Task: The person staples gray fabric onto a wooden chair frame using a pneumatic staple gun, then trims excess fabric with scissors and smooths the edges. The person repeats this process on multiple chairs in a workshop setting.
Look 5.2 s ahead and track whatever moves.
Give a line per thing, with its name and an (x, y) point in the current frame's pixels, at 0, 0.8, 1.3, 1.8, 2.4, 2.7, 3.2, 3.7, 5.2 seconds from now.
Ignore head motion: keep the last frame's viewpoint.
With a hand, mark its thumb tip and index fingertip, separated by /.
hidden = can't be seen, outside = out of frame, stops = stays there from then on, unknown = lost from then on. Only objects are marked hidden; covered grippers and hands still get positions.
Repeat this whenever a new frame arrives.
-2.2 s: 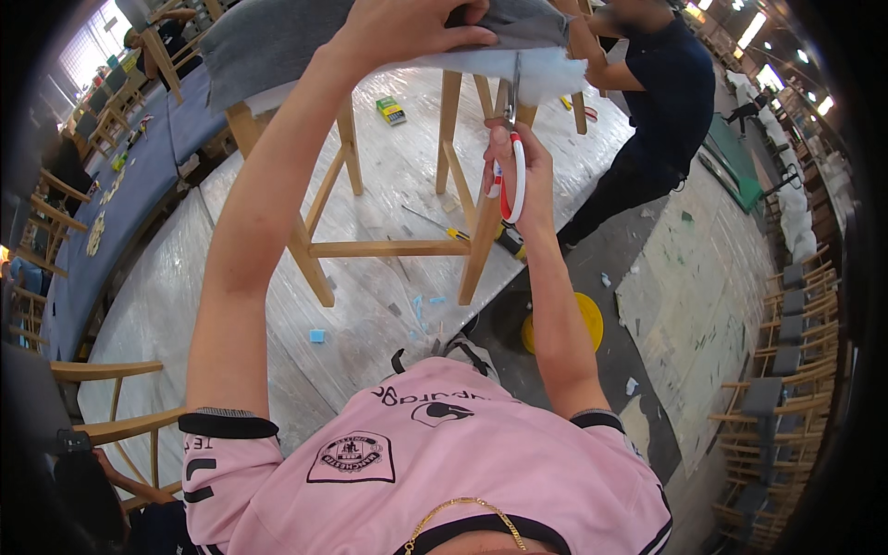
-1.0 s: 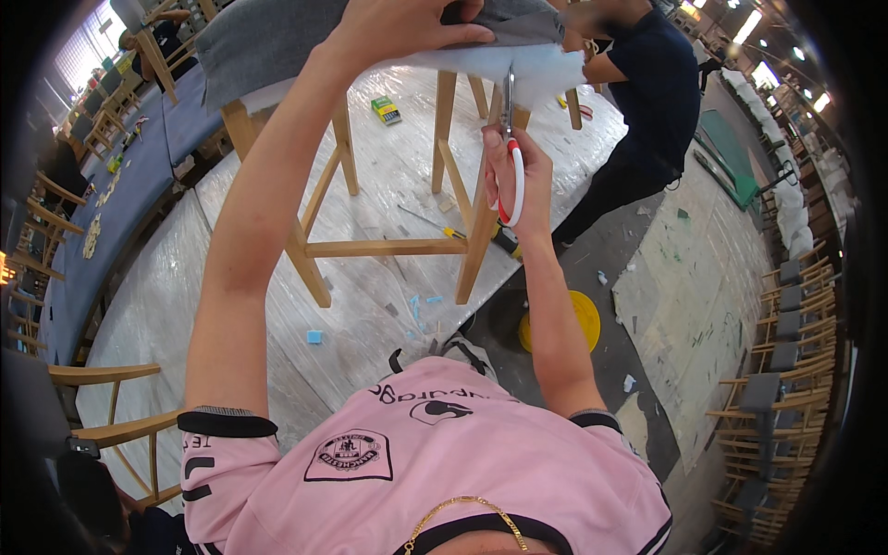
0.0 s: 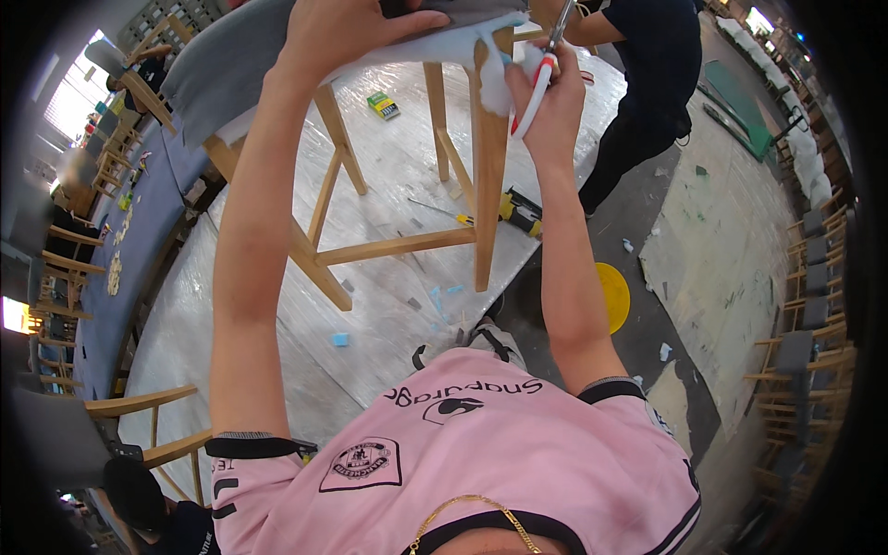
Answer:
wooden chair with gray upholstery: (364, 80) (369, 19) (375, 8) (371, 23) (367, 23) (364, 25) stops
red and white handled scissors: (548, 62) (631, 289) (616, 147) outside outside outside outside outside outside
left hand: (432, 17)/(397, 2) (446, 2)/outside outside stops
right hand: (504, 72)/(530, 49) (625, 276)/(633, 290) (613, 157)/(603, 153) (577, 12)/(556, 2) (572, 3)/(562, 2) (567, 2)/(561, 2) outside outside (547, 7)/outside

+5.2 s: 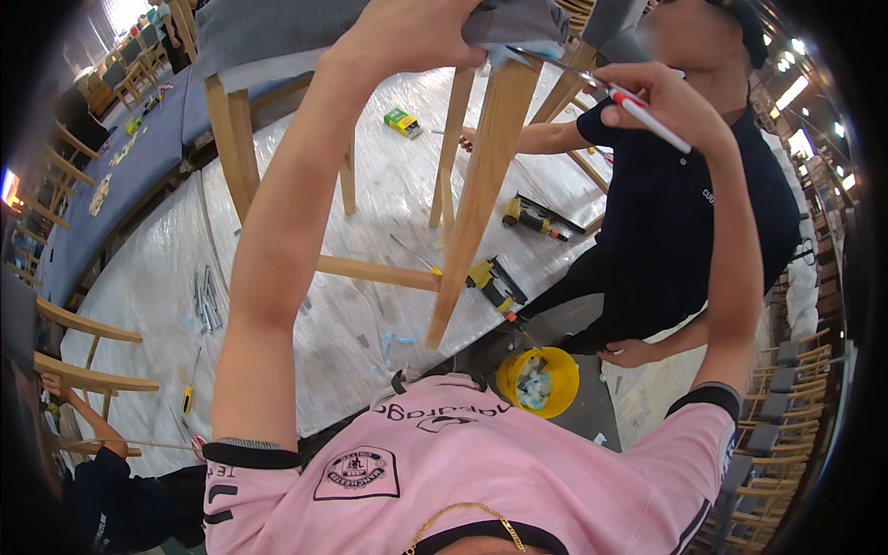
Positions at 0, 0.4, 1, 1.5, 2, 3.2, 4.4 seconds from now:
wooden chair with gray upholstery: (382, 76) (375, 68) (374, 59) (387, 38) (402, 11) (420, 146) (337, 214)
red and white handled scissors: (616, 94) (561, 91) (527, 303) (501, 427) (493, 362) (445, 316) (487, 330)
left hand: (481, 48)/outside (480, 49)/outside (481, 52)/outside (474, 15)/outside (500, 21)/outside (380, 242)/(321, 63) (218, 407)/(209, 352)
right hand: (599, 122)/(592, 86) (537, 90)/(564, 57) (515, 298)/(526, 281) (504, 416)/(506, 417) (484, 355)/(488, 350) (440, 317)/(442, 308) (478, 324)/(476, 325)

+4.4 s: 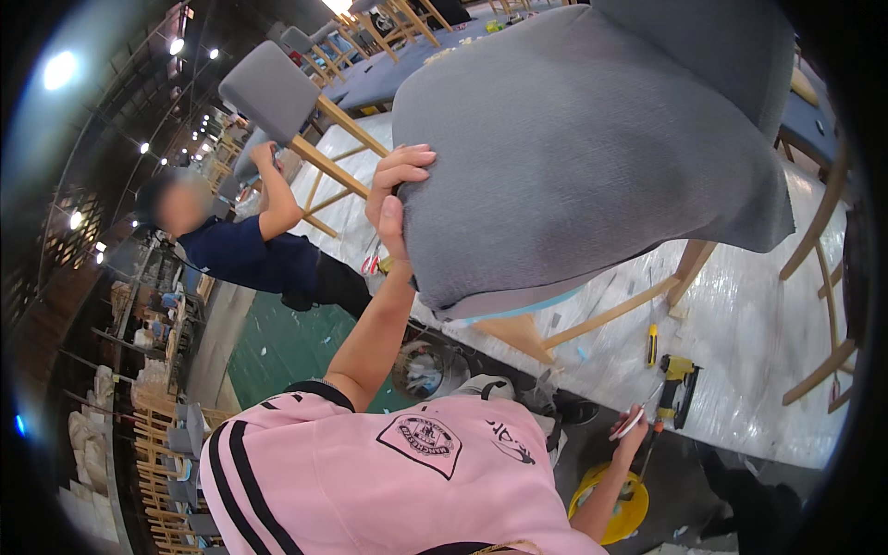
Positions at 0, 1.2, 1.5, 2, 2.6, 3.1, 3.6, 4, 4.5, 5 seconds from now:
wooden chair with gray upholstery: (590, 160) (549, 159) (555, 158) (554, 158) (554, 159) (550, 159) (572, 167) (546, 159) (556, 182) (576, 154)
red and white handled scissors: (634, 416) (411, 341) (414, 332) (416, 335) (420, 346) (478, 357) (565, 343) (544, 394) (542, 361) (550, 427)
left hand: (392, 198)/(423, 169) (391, 184)/(441, 146) (392, 180)/(441, 146) (395, 178)/(440, 146) (398, 172)/(440, 146) (401, 183)/(440, 151) (444, 208)/(452, 186) (474, 304)/(461, 287) (483, 328)/(481, 320) (485, 315)/(482, 309)
right hand: (635, 404)/(633, 403) (401, 349)/(401, 312) (401, 339)/(404, 299) (407, 344)/(401, 302) (425, 352)/(403, 318) (448, 333)/(484, 328) (529, 313)/(578, 314) (536, 359)/(563, 356) (516, 339)/(547, 326) (534, 417)/(548, 411)

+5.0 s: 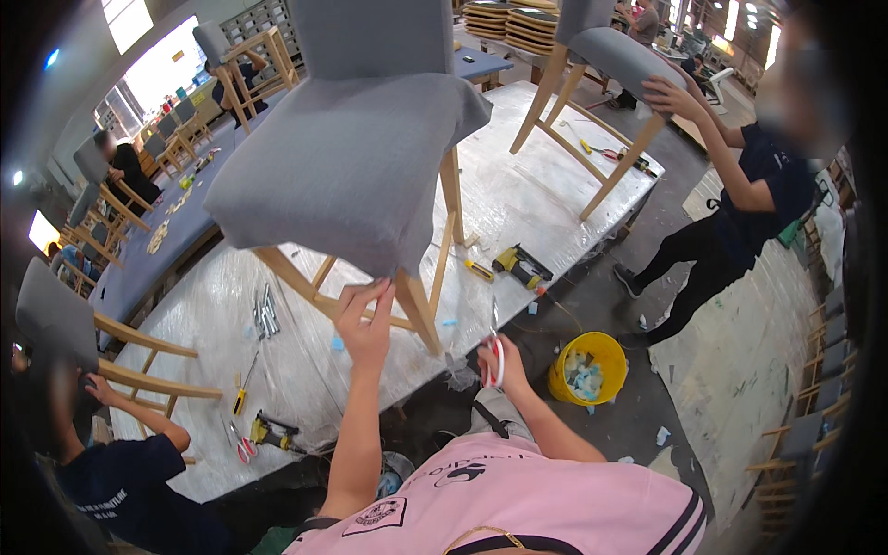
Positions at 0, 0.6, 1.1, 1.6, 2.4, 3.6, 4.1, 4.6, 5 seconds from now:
wooden chair with gray upholstery: (361, 160) (358, 169) (358, 165) (367, 160) (365, 164) hidden hidden (440, 142) (416, 83)
red and white handled scissors: (495, 344) (520, 233) (474, 277) (501, 329) (461, 286) hidden hidden (512, 89) (541, 105)
left hand: (390, 289)/(385, 284) (379, 303)/(383, 301) (375, 299)/(401, 305) (459, 430)/(465, 423) (401, 394)/(401, 379) unknown
right hand: (480, 351)/(481, 343) (506, 237)/(509, 230) (463, 285)/(463, 275) (496, 314)/(487, 316) (445, 284)/(466, 249) unknown

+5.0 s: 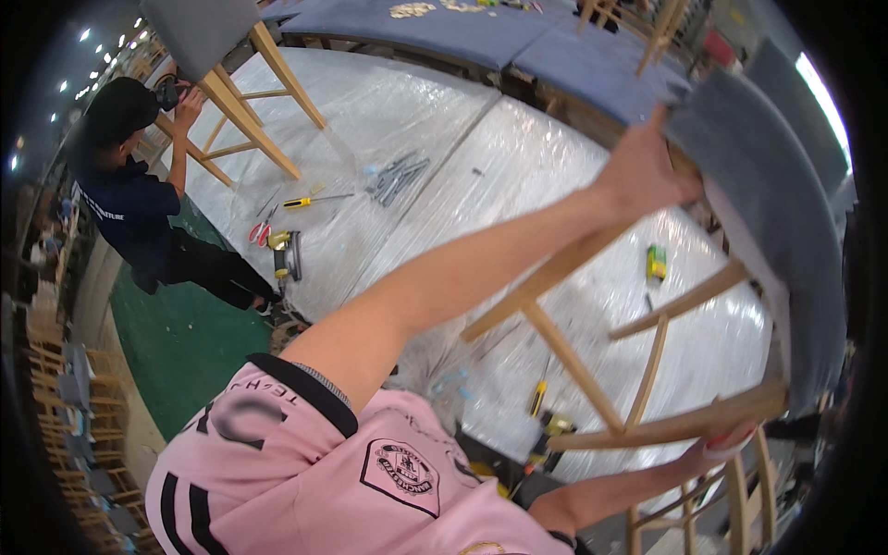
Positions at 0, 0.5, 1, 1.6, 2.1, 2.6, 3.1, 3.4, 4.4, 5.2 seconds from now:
wooden chair with gray upholstery: (735, 250) (656, 248) (688, 217) (569, 93) (611, 131) (589, 124) stops
red and white handled scissors: (730, 444) (780, 396) (733, 395) (661, 344) (676, 358) (638, 358) (617, 446) (597, 421) (659, 402) (649, 397)
left hand: (704, 190)/(696, 132) (678, 116)/(670, 85) (628, 54)/(634, 58) (395, 66)/(403, 75) (449, 146)/(423, 105) (741, 253)/(731, 235) (744, 292)/(734, 237) (731, 294)/(731, 245) (720, 309)/(711, 244) (719, 301)/(704, 240)
right hand: (732, 421)/(752, 416) (771, 375)/(773, 369) (753, 359)/(762, 358) (645, 320)/(666, 316) (666, 336)/(679, 326) (626, 332)/(647, 324) (630, 442)/(639, 407) (592, 400)/(601, 372) (670, 377)/(636, 356) (638, 370)/(629, 352)

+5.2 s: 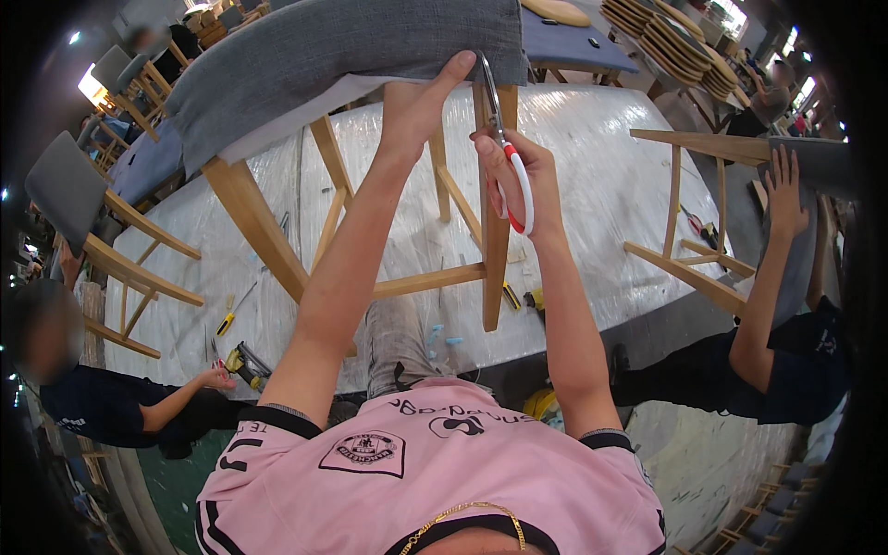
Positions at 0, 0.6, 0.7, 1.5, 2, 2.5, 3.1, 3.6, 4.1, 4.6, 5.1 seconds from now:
wooden chair with gray upholstery: (354, 83) (353, 93) (353, 97) (359, 51) (379, 58) (353, 62) (369, 61) (372, 60) (370, 68) (388, 60) (432, 36)
red and white handled scissors: (504, 150) (519, 183) (518, 184) (505, 272) (507, 275) stops
left hand: (475, 61)/(452, 55) (470, 66)/(455, 66) (468, 63)/(453, 66) outside outside outside (476, 8)/outside (471, 52)/outside (464, 49)/outside (444, 34)/outside (406, 26)/outside
right hand: (475, 142)/(474, 152) (488, 177)/(502, 161) (488, 177)/(500, 165) (495, 269)/(504, 273) (479, 185)/(467, 184) (461, 39)/(439, 31) (461, 69)/(453, 56) (463, 77)/(441, 69) (435, 65)/(427, 56) (491, 324)/(463, 322) (542, 310)/(533, 309)

